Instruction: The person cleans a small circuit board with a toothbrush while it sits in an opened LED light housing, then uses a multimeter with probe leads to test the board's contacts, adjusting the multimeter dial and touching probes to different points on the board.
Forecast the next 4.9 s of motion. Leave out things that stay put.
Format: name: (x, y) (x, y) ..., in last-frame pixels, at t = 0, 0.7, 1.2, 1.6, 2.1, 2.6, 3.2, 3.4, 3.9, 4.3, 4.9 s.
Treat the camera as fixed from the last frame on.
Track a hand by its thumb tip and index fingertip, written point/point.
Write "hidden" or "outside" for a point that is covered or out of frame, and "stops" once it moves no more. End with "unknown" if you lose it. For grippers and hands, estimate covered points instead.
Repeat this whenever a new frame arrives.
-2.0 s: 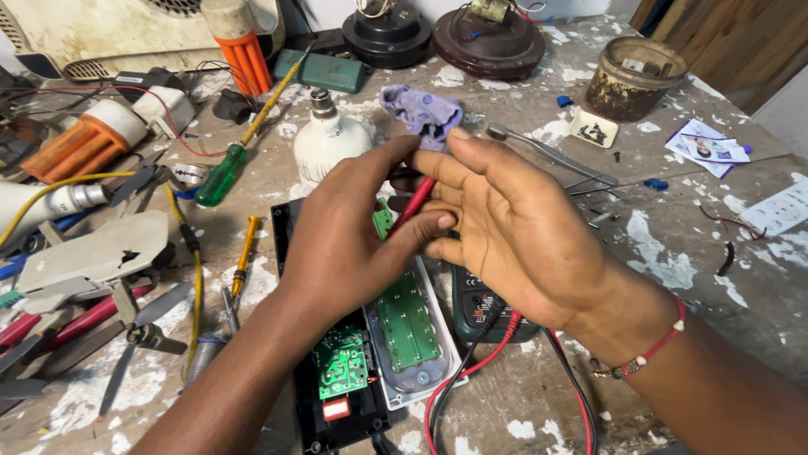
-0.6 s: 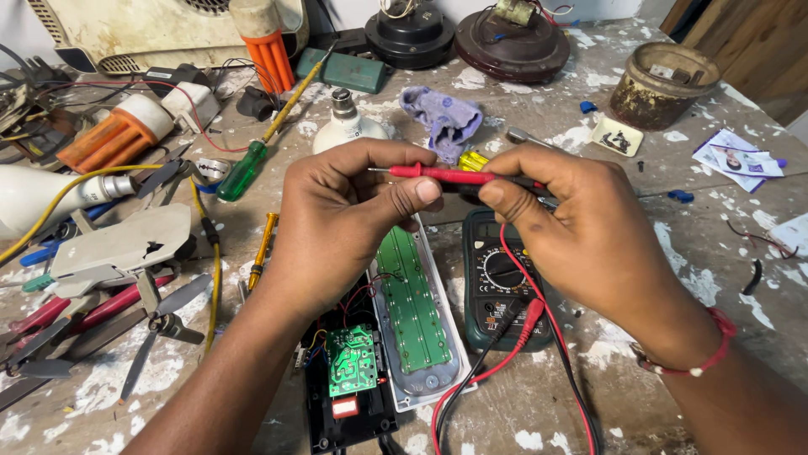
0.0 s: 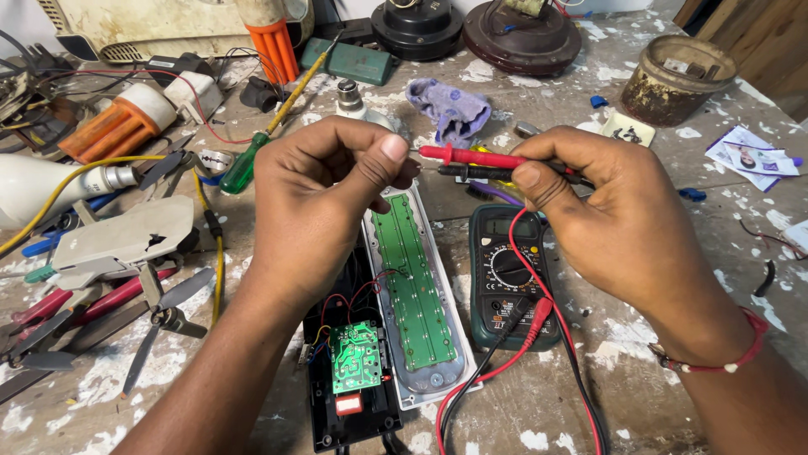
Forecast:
red multimeter probe: (485, 159) (473, 169) (480, 163) (487, 156) (458, 179) (472, 178) (597, 162) (603, 211) (715, 255) (699, 205) (488, 241)
black multimeter probe: (490, 174) (476, 184) (482, 176) (490, 170) (478, 183) (483, 189) (582, 145) (585, 206) (688, 256) (695, 209) (456, 228)
left hand: (396, 144)/(398, 156) (420, 183)/(412, 194) (411, 169)/(407, 178) (383, 140)/(377, 145) (461, 198)/(435, 201) (466, 207)/(433, 202) (475, 235)/(463, 184) (491, 241)/(474, 151) (458, 275)/(466, 269) (378, 260)/(415, 195) (253, 215)/(264, 199)
right hand: (514, 172)/(510, 162) (505, 181)/(501, 178) (507, 178)/(504, 178) (508, 173)/(511, 168) (492, 196)/(516, 169) (510, 167)/(481, 215) (614, 118)/(593, 150) (586, 151)/(581, 191) (686, 198)/(670, 246) (678, 133)/(675, 180) (467, 188)/(445, 213)

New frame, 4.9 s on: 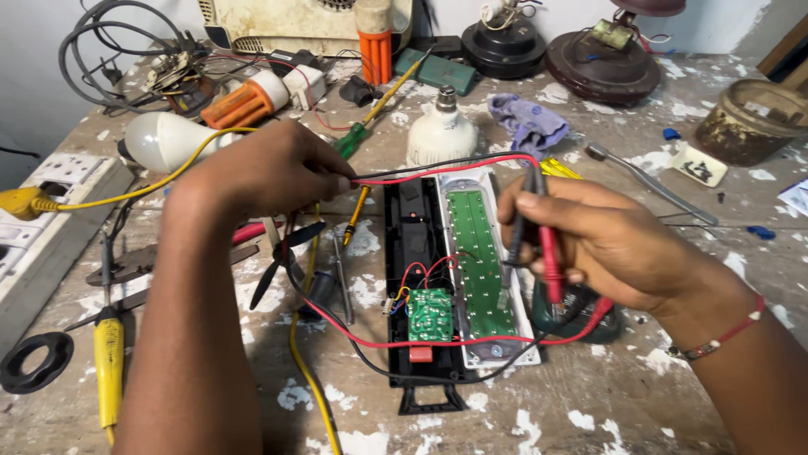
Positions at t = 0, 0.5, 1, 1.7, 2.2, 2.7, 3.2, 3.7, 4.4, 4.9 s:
red multimeter probe: (548, 243) (471, 209) (468, 220) (481, 218) (523, 223) (490, 244) (495, 251) (485, 256) (490, 253) (491, 266)
black multimeter probe: (519, 227) (451, 193) (452, 190) (390, 203) (384, 209) (398, 227) (398, 223) (405, 233) (397, 238) (391, 237)
left hand: (334, 191)/(342, 180) (452, 235)/(423, 221) (457, 216)/(437, 228) (406, 221)/(390, 221) (401, 242)/(376, 239) (408, 268)/(401, 250) (411, 264)/(405, 243) (419, 270)/(409, 253) (413, 275)/(408, 258) (405, 281)/(403, 261)
right hand: (535, 191)/(509, 212) (465, 166)/(448, 185) (461, 184)/(440, 186) (480, 167)/(432, 171) (531, 201)/(496, 192) (509, 227)/(490, 225) (504, 235)/(498, 225) (498, 242)/(489, 234) (498, 242)/(493, 229) (504, 255)/(504, 241)

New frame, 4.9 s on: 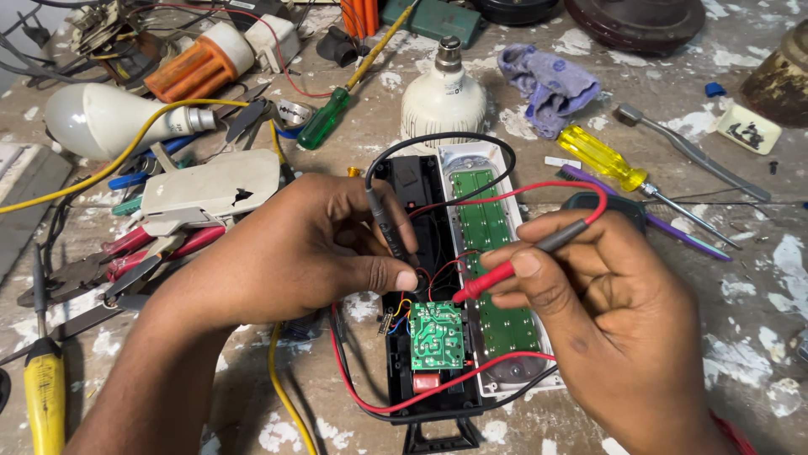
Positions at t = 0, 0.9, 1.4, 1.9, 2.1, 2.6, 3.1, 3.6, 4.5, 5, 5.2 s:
red multimeter probe: (510, 268) (496, 273) (482, 285) (471, 291) (475, 287) (489, 279) (487, 281) (485, 281) (468, 283) (451, 289) (451, 282)
black multimeter probe: (389, 235) (399, 238) (391, 237) (379, 240) (385, 237) (395, 236) (392, 236) (391, 236) (365, 238) (322, 238) (307, 241)
left hand: (408, 288)/(404, 262) (417, 284)/(411, 262) (408, 287)/(404, 265) (397, 288)/(399, 260) (401, 287)/(397, 265) (413, 287)/(407, 264) (408, 283)/(405, 262) (409, 283)/(407, 262) (381, 284)/(384, 266) (338, 286)/(344, 261) (320, 287)/(330, 258)
right hand: (526, 256)/(525, 236) (509, 261)/(503, 242) (489, 278)/(489, 260) (470, 289)/(475, 269) (482, 284)/(486, 266) (497, 279)/(497, 258) (493, 277)/(493, 262) (491, 277)/(491, 262) (473, 279)/(477, 263) (448, 279)/(459, 262) (444, 278)/(455, 259)

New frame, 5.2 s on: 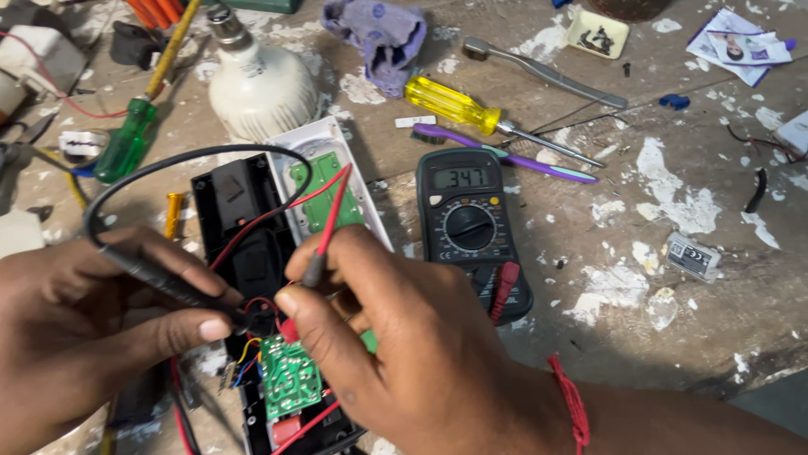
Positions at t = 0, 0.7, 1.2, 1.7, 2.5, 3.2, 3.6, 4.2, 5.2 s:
red multimeter probe: (300, 301) (295, 304) (277, 288) (294, 302) (357, 274) (382, 257) (375, 261) stops
black multimeter probe: (170, 286) (164, 291) (125, 311) (161, 285) (251, 252) (275, 241) (269, 241) (269, 247) (271, 239)
left hand: (206, 328)/(207, 295) (199, 334)/(198, 296) (153, 341)/(143, 301) (193, 328)/(195, 291) (283, 296)/(275, 269) (307, 286)/(293, 258) stops
right hand: (286, 302)/(302, 271) (282, 308)/(297, 281) (255, 312)/(283, 284) (279, 304)/(299, 277) (360, 267)/(358, 247) (387, 246)/(382, 225) (379, 255)/(373, 234) (375, 255)/(371, 234) (383, 245)/(380, 221)

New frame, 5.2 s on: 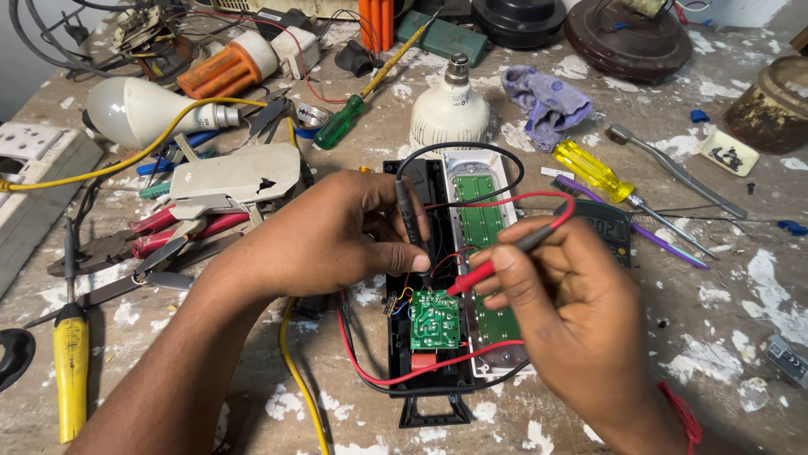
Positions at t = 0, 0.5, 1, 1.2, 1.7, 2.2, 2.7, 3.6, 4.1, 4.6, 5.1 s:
red multimeter probe: (492, 265) (589, 242) (526, 166) (514, 179) (490, 207) (486, 218) (500, 216) (472, 226) (463, 239) (452, 241) (447, 241)
black multimeter probe: (410, 224) (391, 155) (382, 124) (391, 132) (428, 173) (452, 190) (408, 185) (390, 221) (387, 245) (388, 253) (382, 254)
left hand: (423, 267)/(415, 245) (418, 188)/(405, 169) (397, 130)/(373, 105) (411, 140)/(394, 145) (441, 186)/(430, 174) (464, 216)/(451, 208) (422, 211)/(406, 199) (414, 264)/(392, 242) (414, 286)/(393, 263) (413, 293)/(389, 274) (407, 293)/(389, 272)
right hand: (507, 257)/(506, 238) (594, 191)/(565, 187) (543, 114)/(519, 118) (523, 135)/(498, 122) (505, 169)/(498, 167) (506, 175)/(501, 173) (509, 175)/(502, 172) (483, 216)/(482, 186) (471, 234)/(469, 204) (458, 244)/(454, 210) (452, 247)/(449, 209)

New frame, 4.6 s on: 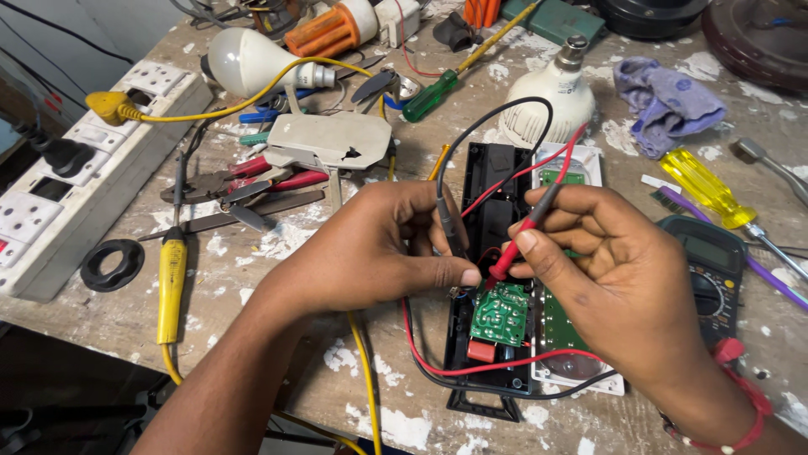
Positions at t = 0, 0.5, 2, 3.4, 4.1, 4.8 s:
red multimeter probe: (520, 236) (515, 236) (497, 240) (468, 222) (454, 210) (453, 211)
black multimeter probe: (452, 236) (447, 237) (420, 240) (339, 226) (280, 227) (291, 210)
left hand: (471, 282)/(449, 258) (465, 281)/(449, 256) (436, 279)/(424, 256) (352, 267)/(353, 241) (295, 259)/(295, 238) (308, 247)/(306, 224)
right hand: (526, 241)/(529, 205) (520, 243)/(524, 204) (499, 243)/(505, 208) (458, 231)/(480, 193) (443, 228)/(463, 195) (444, 223)/(465, 194)

